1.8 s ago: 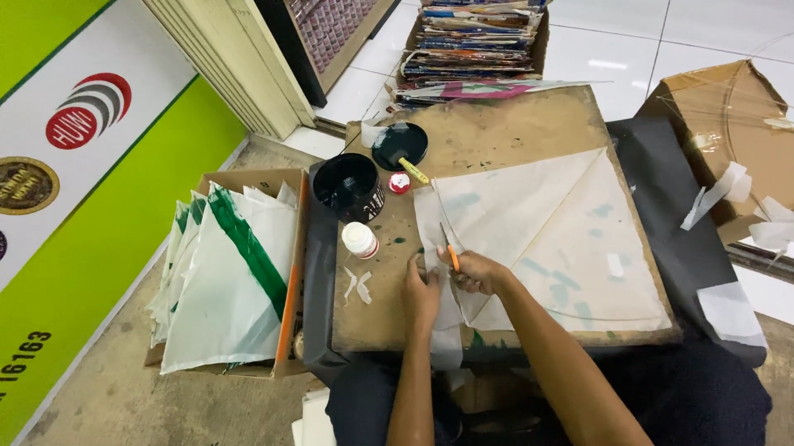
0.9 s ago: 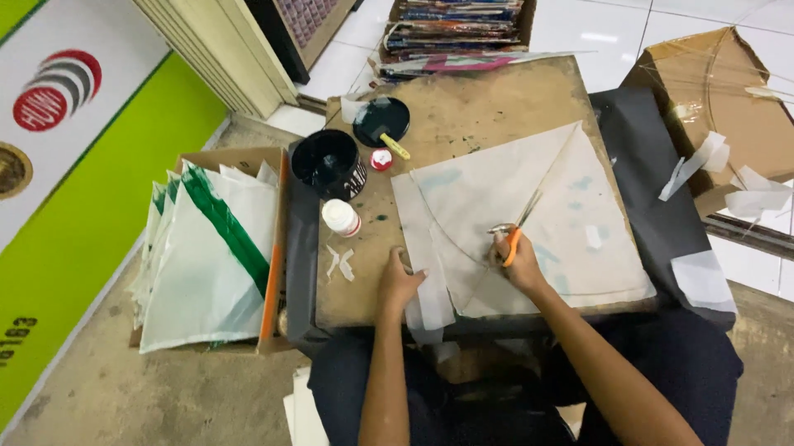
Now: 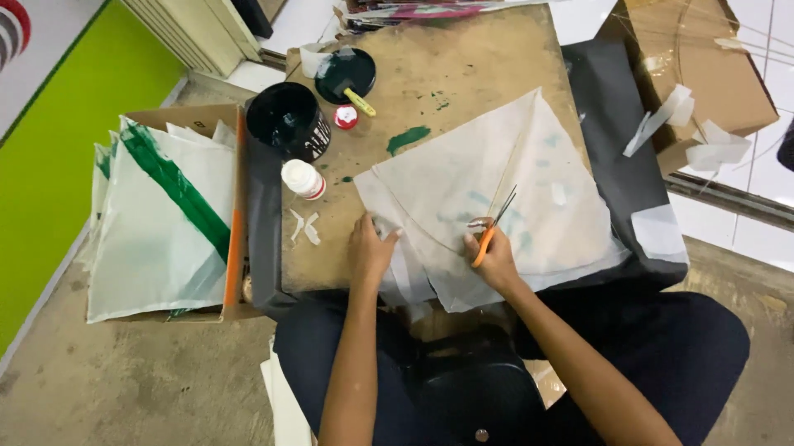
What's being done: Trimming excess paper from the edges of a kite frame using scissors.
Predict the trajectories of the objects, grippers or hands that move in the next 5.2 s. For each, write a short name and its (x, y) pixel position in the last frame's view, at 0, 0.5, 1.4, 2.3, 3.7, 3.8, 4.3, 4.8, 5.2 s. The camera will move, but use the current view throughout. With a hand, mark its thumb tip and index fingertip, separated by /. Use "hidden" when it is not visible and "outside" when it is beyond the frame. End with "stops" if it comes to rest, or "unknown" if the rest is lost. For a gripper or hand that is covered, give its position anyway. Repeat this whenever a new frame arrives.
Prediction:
orange-handled scissors: (491, 232) (482, 227) (427, 241) (427, 240) (417, 235) (416, 234) (408, 227) stops
left hand: (398, 230)/(370, 216) (396, 229)/(374, 216) (390, 227)/(360, 212) (387, 229)/(372, 222) (386, 211)/(361, 192) (388, 211)/(362, 193) (385, 213)/(360, 192) stops
right hand: (467, 235)/(469, 226) (455, 231)/(462, 221) (414, 232)/(431, 264) (418, 232)/(433, 264) (406, 221)/(418, 254) (402, 221)/(414, 253) (391, 229)/(410, 251) (391, 234)/(412, 251) (390, 237)/(407, 254)

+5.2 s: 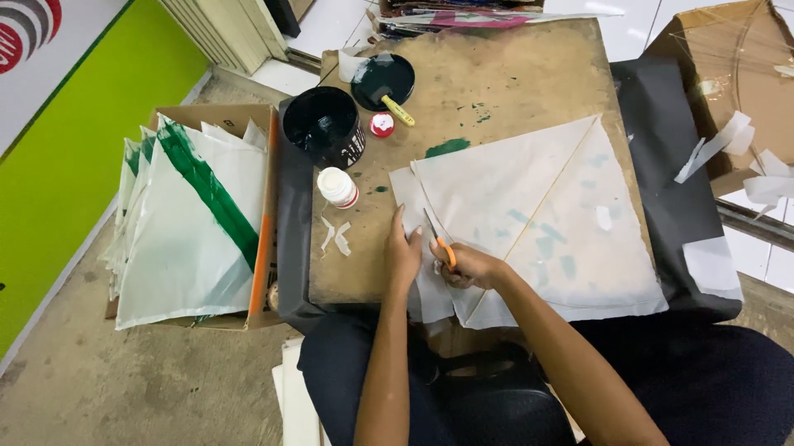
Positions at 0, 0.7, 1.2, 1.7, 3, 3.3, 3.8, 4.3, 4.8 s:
left hand: (418, 228)/(401, 205) (420, 230)/(416, 221) (419, 230)/(414, 219) (419, 229)/(413, 219) (417, 232)/(412, 221) stops
right hand: (428, 253)/(444, 272) (425, 245)/(444, 271) (424, 245)/(449, 269) (425, 252)/(446, 270) (423, 256)/(442, 268) (422, 251)/(441, 264) (420, 252)/(439, 263) (419, 249)/(435, 260) (415, 243)/(437, 260)

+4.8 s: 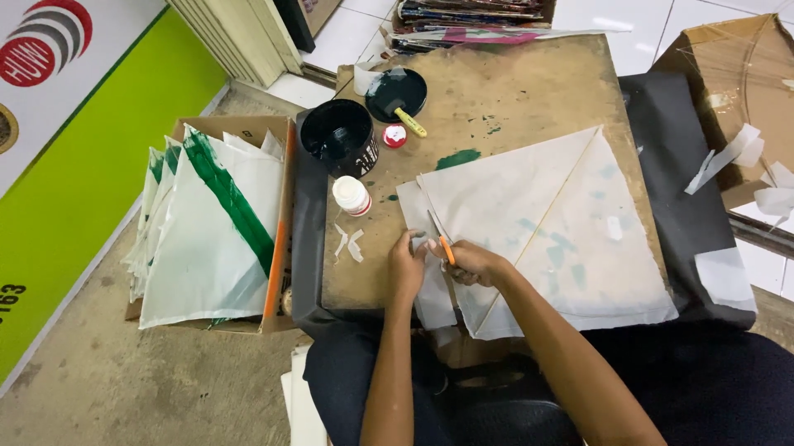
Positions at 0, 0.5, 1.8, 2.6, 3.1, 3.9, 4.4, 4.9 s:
orange-handled scissors: (444, 243) (442, 238) (433, 238) (428, 235) (429, 236) (425, 235) (422, 235) (419, 233)
white paper kite with bamboo frame: (541, 235) (539, 237) (531, 237) (525, 237) stops
left hand: (426, 246)/(422, 234) (427, 247)/(423, 235) (410, 226)/(395, 213) (408, 234)/(395, 216) (409, 226)/(389, 210) (405, 231)/(397, 215) stops
right hand: (427, 250)/(448, 267) (428, 253)/(443, 263) (424, 254)/(438, 263) (417, 249)/(436, 258) (418, 251)/(438, 259) (410, 240)/(437, 257) (406, 247)/(430, 258) (408, 252)/(425, 255)

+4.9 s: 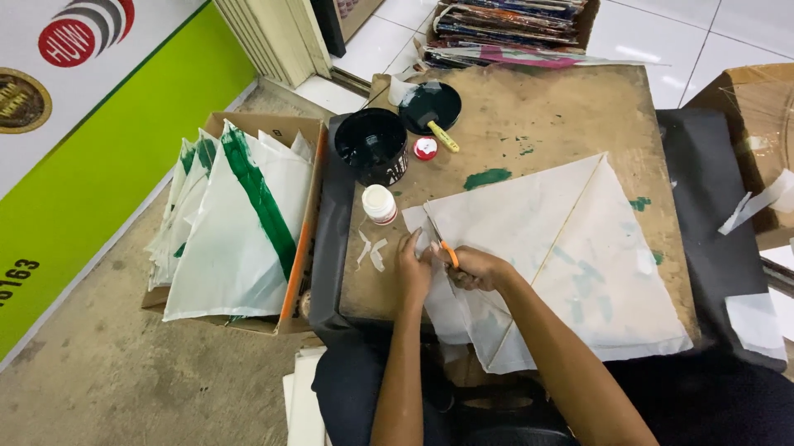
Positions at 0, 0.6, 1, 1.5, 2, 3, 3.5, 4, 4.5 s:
orange-handled scissors: (447, 248) (444, 246) (443, 244) (440, 244) (437, 244) (448, 252) (443, 258) (485, 236) (591, 241)
white paper kite with bamboo frame: (551, 265) (550, 265) (550, 265) (550, 265) (548, 265) (561, 276) (551, 277) (556, 286) (581, 263)
white excess paper strip: (442, 295) (440, 295) (440, 295) (439, 296) (438, 297) (436, 301) (431, 308) (483, 389) (527, 349)
left hand: (430, 249)/(420, 230) (429, 249)/(420, 230) (428, 249)/(420, 230) (428, 251)/(419, 233) (426, 255)/(419, 235) (428, 264)/(421, 245) (421, 271)/(415, 258) (497, 387)/(503, 370) (565, 343)/(542, 303)
right hand: (434, 266)/(451, 271) (433, 265)/(449, 268) (429, 262)/(448, 267) (422, 255)/(445, 266) (415, 250)/(439, 264) (433, 247)/(456, 272) (425, 268)/(452, 281) (473, 225)/(466, 247) (569, 232)/(559, 241)

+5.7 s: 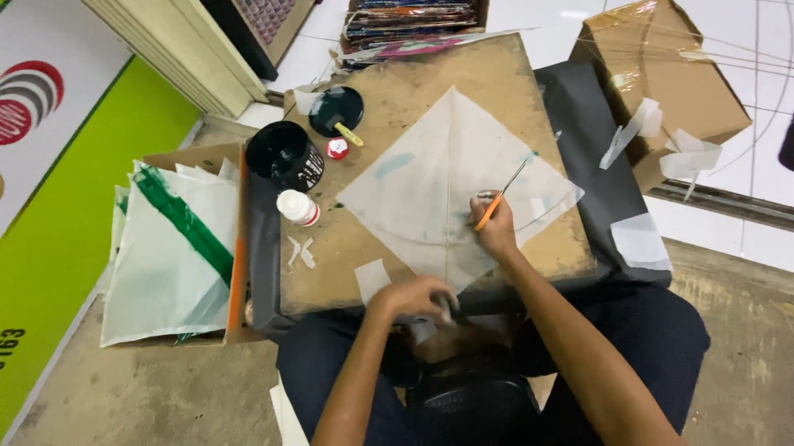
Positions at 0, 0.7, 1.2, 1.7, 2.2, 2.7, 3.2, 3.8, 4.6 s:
orange-handled scissors: (495, 203) (514, 188) (532, 188) (559, 181) (555, 181) (537, 190) (532, 192) (524, 196) (520, 199)
white paper kite with bamboo frame: (455, 193) (446, 191) (455, 189) (458, 186) (475, 186) (475, 176) (465, 173) (440, 166) (439, 169)
left hand: (452, 322)/(458, 305) (440, 249)/(420, 229) (464, 247)/(437, 217) (440, 234)/(422, 203) (464, 245)/(453, 199) (466, 240)/(444, 204) (459, 232)/(443, 199) (434, 233)/(417, 205) (447, 233)/(429, 208)
right hand: (473, 197)/(478, 196) (488, 183)/(491, 186) (503, 188)/(509, 187) (528, 175)/(532, 179) (523, 180)/(527, 179) (509, 198)/(513, 191) (504, 202)/(512, 193) (499, 207)/(506, 195) (497, 212)/(505, 190)

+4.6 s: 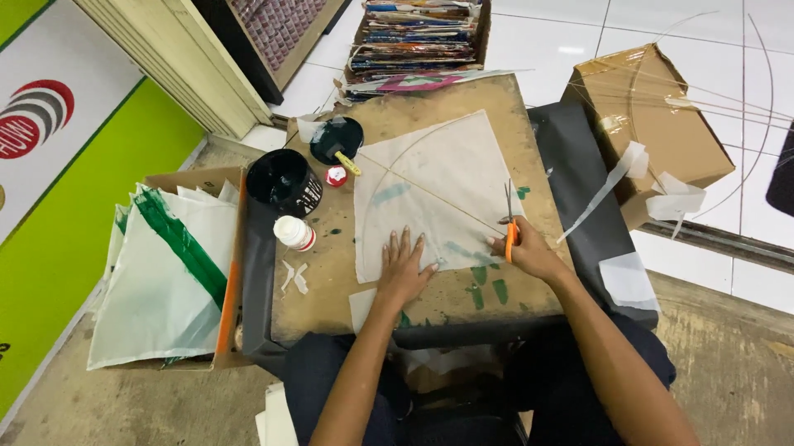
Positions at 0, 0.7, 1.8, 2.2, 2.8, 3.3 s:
orange-handled scissors: (510, 232) (505, 234) (516, 236) (522, 237) (532, 231) (590, 228)
white paper kite with bamboo frame: (432, 198) (433, 199) (439, 199) (440, 199) (442, 198) (448, 198)
left hand: (437, 263)/(421, 237) (504, 261)/(456, 215) (523, 269)/(477, 202) (528, 270)/(490, 203) (535, 251)/(493, 195) (536, 234)/(519, 199)
right hand: (486, 243)/(496, 222) (482, 245)/(497, 219) (490, 253)/(492, 218) (502, 267)/(499, 218) (534, 249)/(542, 223) (578, 245)/(598, 219)

